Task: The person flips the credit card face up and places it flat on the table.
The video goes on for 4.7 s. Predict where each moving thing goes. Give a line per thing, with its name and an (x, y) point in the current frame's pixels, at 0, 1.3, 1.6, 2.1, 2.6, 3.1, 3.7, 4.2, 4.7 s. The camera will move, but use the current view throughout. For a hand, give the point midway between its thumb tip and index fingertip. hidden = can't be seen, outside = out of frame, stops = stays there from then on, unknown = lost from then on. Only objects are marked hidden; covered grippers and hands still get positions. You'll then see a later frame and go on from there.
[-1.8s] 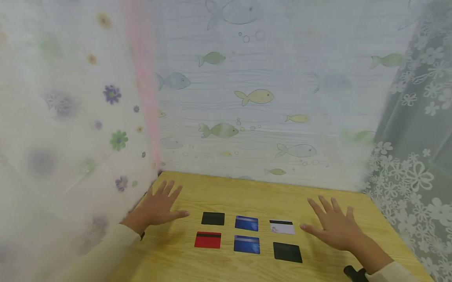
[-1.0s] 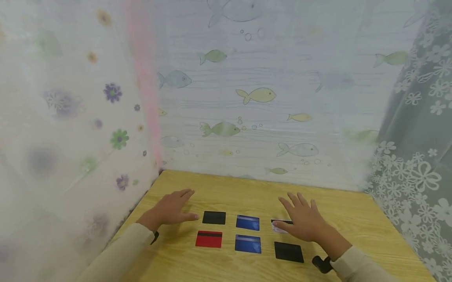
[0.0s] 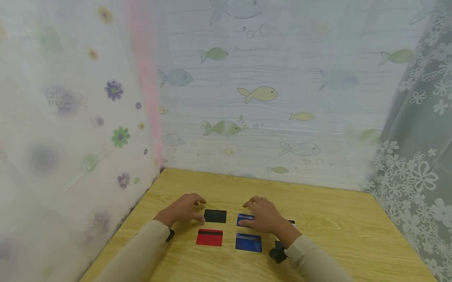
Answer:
black VIP card: (215, 216) (216, 216) (216, 216) (216, 217) (216, 216) (215, 210) (215, 207) stops
left hand: (204, 212) (205, 217) (205, 216) (205, 216) (205, 215) (207, 206) (212, 203) (211, 203) (212, 210)
right hand: (239, 215) (222, 218) (221, 218) (221, 218) (221, 218) (216, 215) (210, 208) (212, 206) (213, 205)

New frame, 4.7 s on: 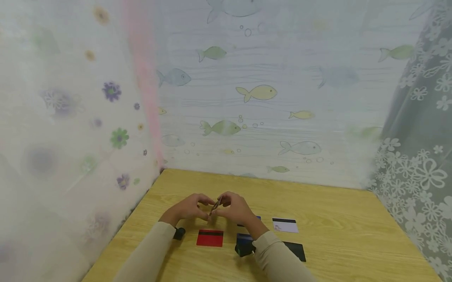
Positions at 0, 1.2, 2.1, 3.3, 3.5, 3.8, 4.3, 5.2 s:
black VIP card: (215, 207) (212, 212) stops
left hand: (212, 210) (205, 214) (204, 217) (207, 213) (214, 210) (226, 208) (238, 211) (239, 221)
right hand: (213, 206) (218, 216) (218, 218) (221, 214) (227, 211) (238, 211) (250, 214) (255, 222)

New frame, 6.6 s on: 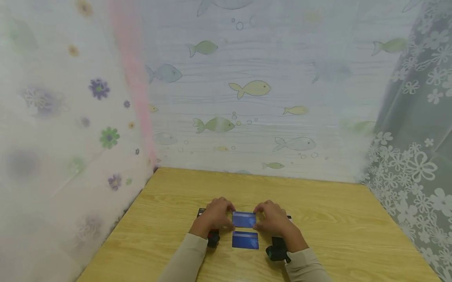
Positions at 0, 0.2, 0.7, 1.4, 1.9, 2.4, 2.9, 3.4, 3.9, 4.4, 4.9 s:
blue credit card: (244, 219) (244, 218) (244, 212) (244, 207) (243, 207) (245, 207) (244, 211) (244, 215) (246, 217) stops
left hand: (234, 220) (234, 218) (237, 211) (239, 206) (239, 212) (238, 213) (235, 214) (234, 217) stops
right hand: (251, 220) (249, 218) (240, 212) (239, 207) (239, 206) (243, 206) (246, 210) (248, 217) (249, 218) stops

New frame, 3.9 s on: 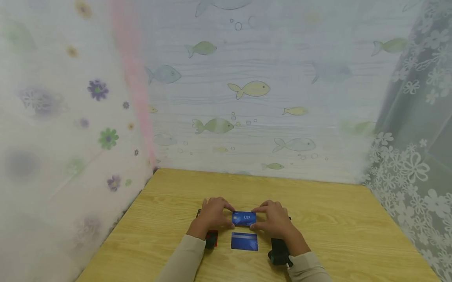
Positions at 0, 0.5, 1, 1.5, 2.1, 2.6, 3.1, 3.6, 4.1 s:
blue credit card: (244, 219) (244, 220) (243, 219) (240, 220) (235, 218) stops
right hand: (248, 219) (248, 221) (248, 222) (248, 221) (255, 218) (276, 217) (284, 220) (285, 224) (286, 224)

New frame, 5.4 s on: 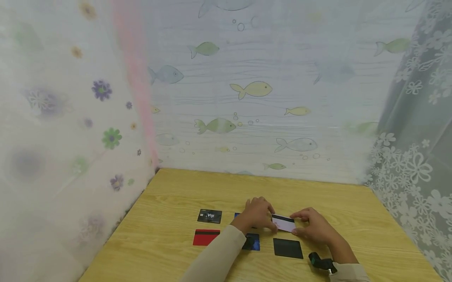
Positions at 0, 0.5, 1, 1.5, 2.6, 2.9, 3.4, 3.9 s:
pale pink floral card: (284, 223) (283, 220) (284, 219) (284, 217) (285, 213) (286, 212) (287, 213) (287, 218)
left hand: (275, 223) (276, 219) (278, 215) (282, 212) (284, 209) (285, 214) (284, 218) (280, 223)
right hand: (288, 225) (288, 223) (285, 221) (281, 216) (283, 212) (285, 209) (288, 207) (290, 215)

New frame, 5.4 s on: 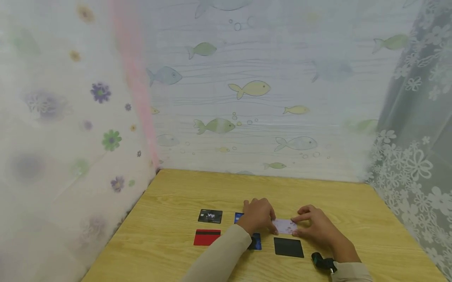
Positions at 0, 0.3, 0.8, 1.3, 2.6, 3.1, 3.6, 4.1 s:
left hand: (275, 228) (275, 227) (263, 213) (237, 211) (201, 229) (198, 237) stops
right hand: (289, 225) (288, 226) (286, 221) (266, 215) (217, 232) (213, 241) stops

